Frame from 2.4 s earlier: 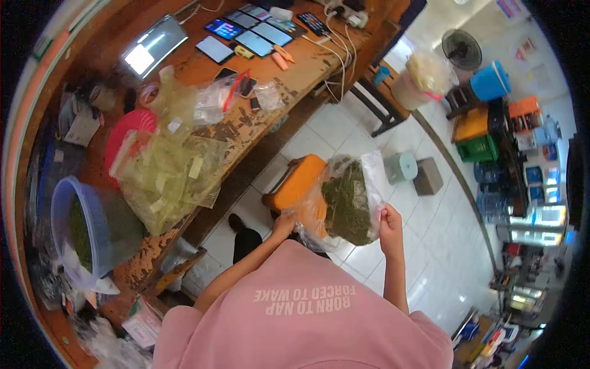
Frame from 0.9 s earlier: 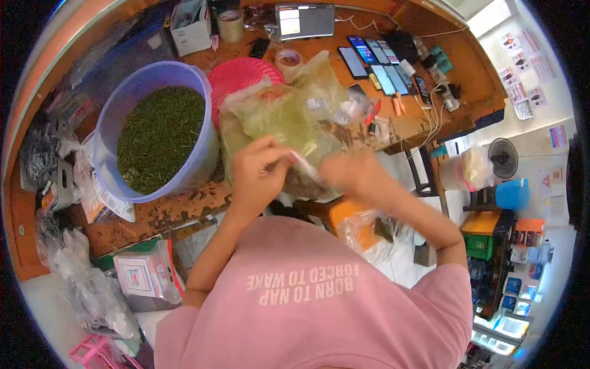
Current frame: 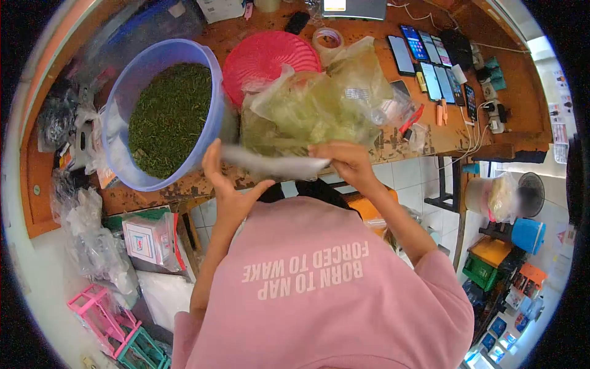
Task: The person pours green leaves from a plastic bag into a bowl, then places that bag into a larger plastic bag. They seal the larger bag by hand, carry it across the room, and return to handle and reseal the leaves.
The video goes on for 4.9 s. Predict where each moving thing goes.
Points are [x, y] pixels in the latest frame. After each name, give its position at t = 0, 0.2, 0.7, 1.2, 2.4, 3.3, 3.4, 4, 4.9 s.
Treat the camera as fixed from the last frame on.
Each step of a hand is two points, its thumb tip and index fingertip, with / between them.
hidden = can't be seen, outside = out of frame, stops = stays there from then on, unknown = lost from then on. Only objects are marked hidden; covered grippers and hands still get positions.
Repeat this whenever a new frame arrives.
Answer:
clear plastic bag for green leaves, with a white top strip: [277, 155] [288, 171] [276, 161] [278, 160] [275, 152] [288, 163] [288, 163] [286, 158] [292, 159]
left hand: [268, 174]/[228, 150] [269, 201]/[272, 183] [271, 188]/[262, 182] [272, 189]/[266, 187] [282, 176]/[294, 169] [275, 195]/[278, 189] [284, 191]/[283, 185] [299, 185]/[291, 180] [292, 189]/[287, 185]
right hand: [329, 158]/[316, 154] [343, 197]/[329, 196] [299, 194]/[285, 189] [303, 193]/[313, 184] [315, 175]/[313, 176] [320, 188]/[319, 180] [314, 181]/[314, 171] [311, 180]/[311, 175] [302, 174]/[306, 180]

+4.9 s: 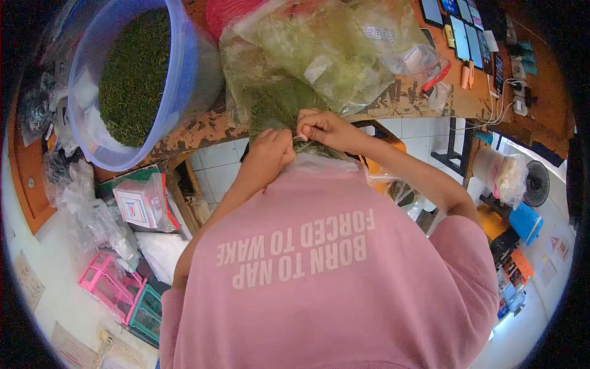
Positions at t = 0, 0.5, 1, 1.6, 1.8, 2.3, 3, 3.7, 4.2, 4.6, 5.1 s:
clear plastic bag for green leaves, with a white top strip: [288, 113] [280, 110] [279, 104] [281, 106] [278, 107] [281, 107] [280, 106] [280, 103] [279, 97] [165, 90] [104, 61]
left hand: [288, 149]/[282, 145] [281, 141]/[273, 140] [287, 134]/[281, 129] [279, 130]/[277, 131] [260, 126]/[258, 129] [277, 128]/[265, 126] [251, 121]/[243, 126] [230, 111]/[231, 117] [222, 109]/[225, 118] [102, 119]/[123, 125] [142, 145]/[91, 160]
right hand: [300, 132]/[306, 139] [310, 124]/[319, 128] [294, 131]/[293, 124] [298, 125]/[306, 127] [311, 105]/[315, 109] [299, 120]/[304, 110] [324, 101]/[333, 100] [329, 79]/[331, 82] [345, 47]/[343, 58] unknown

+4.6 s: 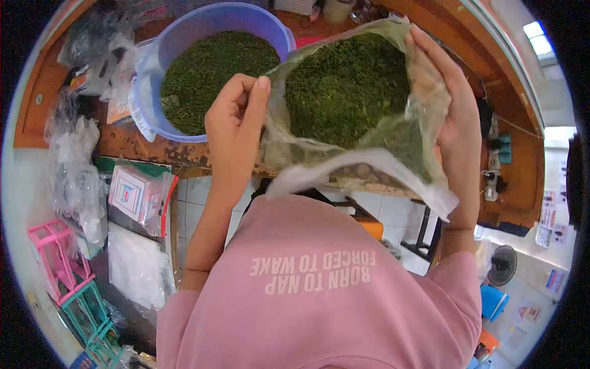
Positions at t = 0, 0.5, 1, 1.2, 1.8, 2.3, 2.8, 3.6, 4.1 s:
clear plastic bag for green leaves, with a white top strip: [348, 101] [265, 49] [212, 67] [199, 72] [216, 73] [223, 63] [224, 76] [201, 82] [205, 72]
left hand: [262, 82]/[264, 99] [269, 121]/[193, 103] [247, 89]/[181, 98] [225, 97]/[171, 101] [193, 123]/[172, 115] [178, 88]/[172, 103] [175, 99]/[167, 109] [157, 107]/[147, 117] [158, 110]/[137, 113]
right hand: [420, 38]/[413, 42] outside [170, 7]/[163, 11] [162, 19]/[169, 29] [165, 19]/[174, 22] [167, 19]/[174, 25] [182, 11]/[211, 11] outside outside/[225, 1]

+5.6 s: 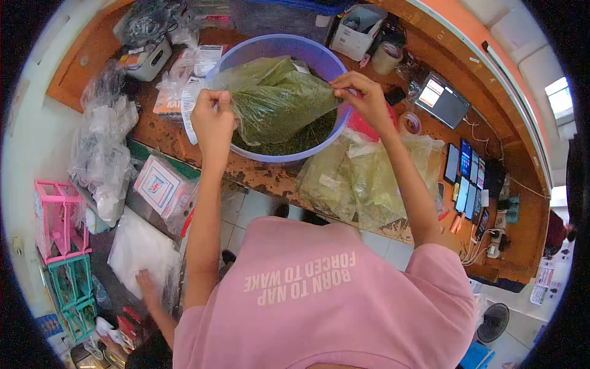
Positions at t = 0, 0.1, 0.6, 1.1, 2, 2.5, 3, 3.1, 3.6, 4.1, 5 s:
clear plastic bag for green leaves, with a white top strip: [277, 100] [277, 99] [271, 95] [278, 91] [274, 85] [273, 78] [272, 82] [270, 83] [271, 82] [280, 69] [284, 64]
left hand: [226, 93]/[222, 99] [227, 92]/[223, 96] [246, 104]/[240, 94] [243, 94]/[237, 89] [213, 110]/[207, 105] [203, 80]/[196, 75] [202, 122]/[204, 117] [199, 123]/[202, 118] [229, 121]/[218, 82] [263, 111]/[282, 87] [248, 107]/[257, 85]
right hand: [335, 94]/[336, 86] [335, 89]/[336, 86] [305, 55]/[305, 54] [336, 54]/[334, 51] [340, 54]/[332, 49] [340, 58]/[328, 33] [294, 45]/[290, 45] [289, 57]/[288, 54] [293, 40]/[293, 34] [307, 26]/[307, 12] outside

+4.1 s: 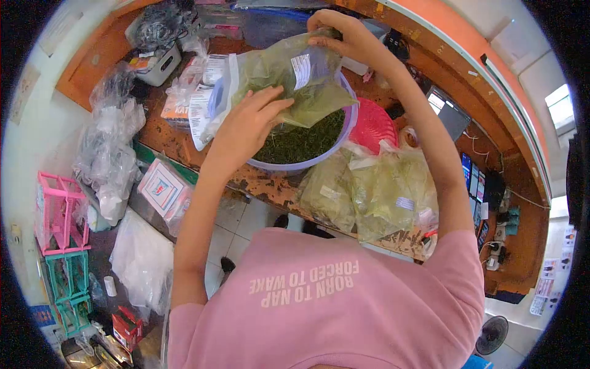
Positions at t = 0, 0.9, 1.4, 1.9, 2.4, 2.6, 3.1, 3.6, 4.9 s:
clear plastic bag for green leaves, with a white top strip: [286, 81] [288, 75] [290, 67] [253, 38] [247, 53] [256, 101] [262, 69] [256, 32] [356, 187]
left hand: [268, 120]/[287, 98] [255, 116]/[264, 96] [253, 107]/[265, 83] [225, 29]/[229, 29] [211, 65]/[213, 51] [214, 98]/[223, 80] [216, 70]/[218, 55] [214, 19]/[213, 16] [214, 101]/[217, 112]
right hand: [312, 41]/[313, 28] [341, 11]/[343, 13] [327, 6]/[322, 8] [354, 21]/[327, 23] [300, 41]/[292, 29] [304, 34]/[298, 29] [317, 25]/[313, 17] [309, 14]/[297, 18] [347, 93]/[350, 99]

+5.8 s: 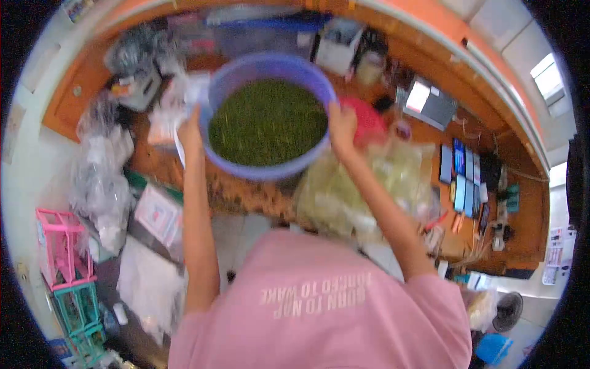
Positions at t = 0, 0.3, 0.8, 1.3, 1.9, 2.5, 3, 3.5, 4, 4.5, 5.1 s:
clear plastic bag for green leaves, with a white top strip: [348, 189] [348, 189] [348, 189] [348, 189] [348, 195] [348, 182] [354, 196] [369, 220] [397, 303] outside outside
bunch of empty green-stained plastic bags: [369, 186] [369, 186] [369, 186] [369, 186] [357, 189] [355, 188] [357, 199] [372, 218] [402, 299] outside outside
left hand: [196, 103]/[200, 121] [198, 107]/[198, 116] [203, 87]/[199, 93] [206, 170]/[214, 172] [317, 173]/[299, 172] [315, 173]/[326, 180] [326, 185]/[326, 184] [362, 202]/[364, 190] [399, 309]/[409, 285] outside outside
right hand: [328, 87]/[331, 98] [328, 115]/[329, 128] [322, 115]/[323, 124] [453, 165]/[448, 162] [396, 186]/[414, 174] [325, 182]/[330, 182] [355, 196]/[353, 190] [376, 222]/[371, 214] [401, 313]/[404, 302] outside outside

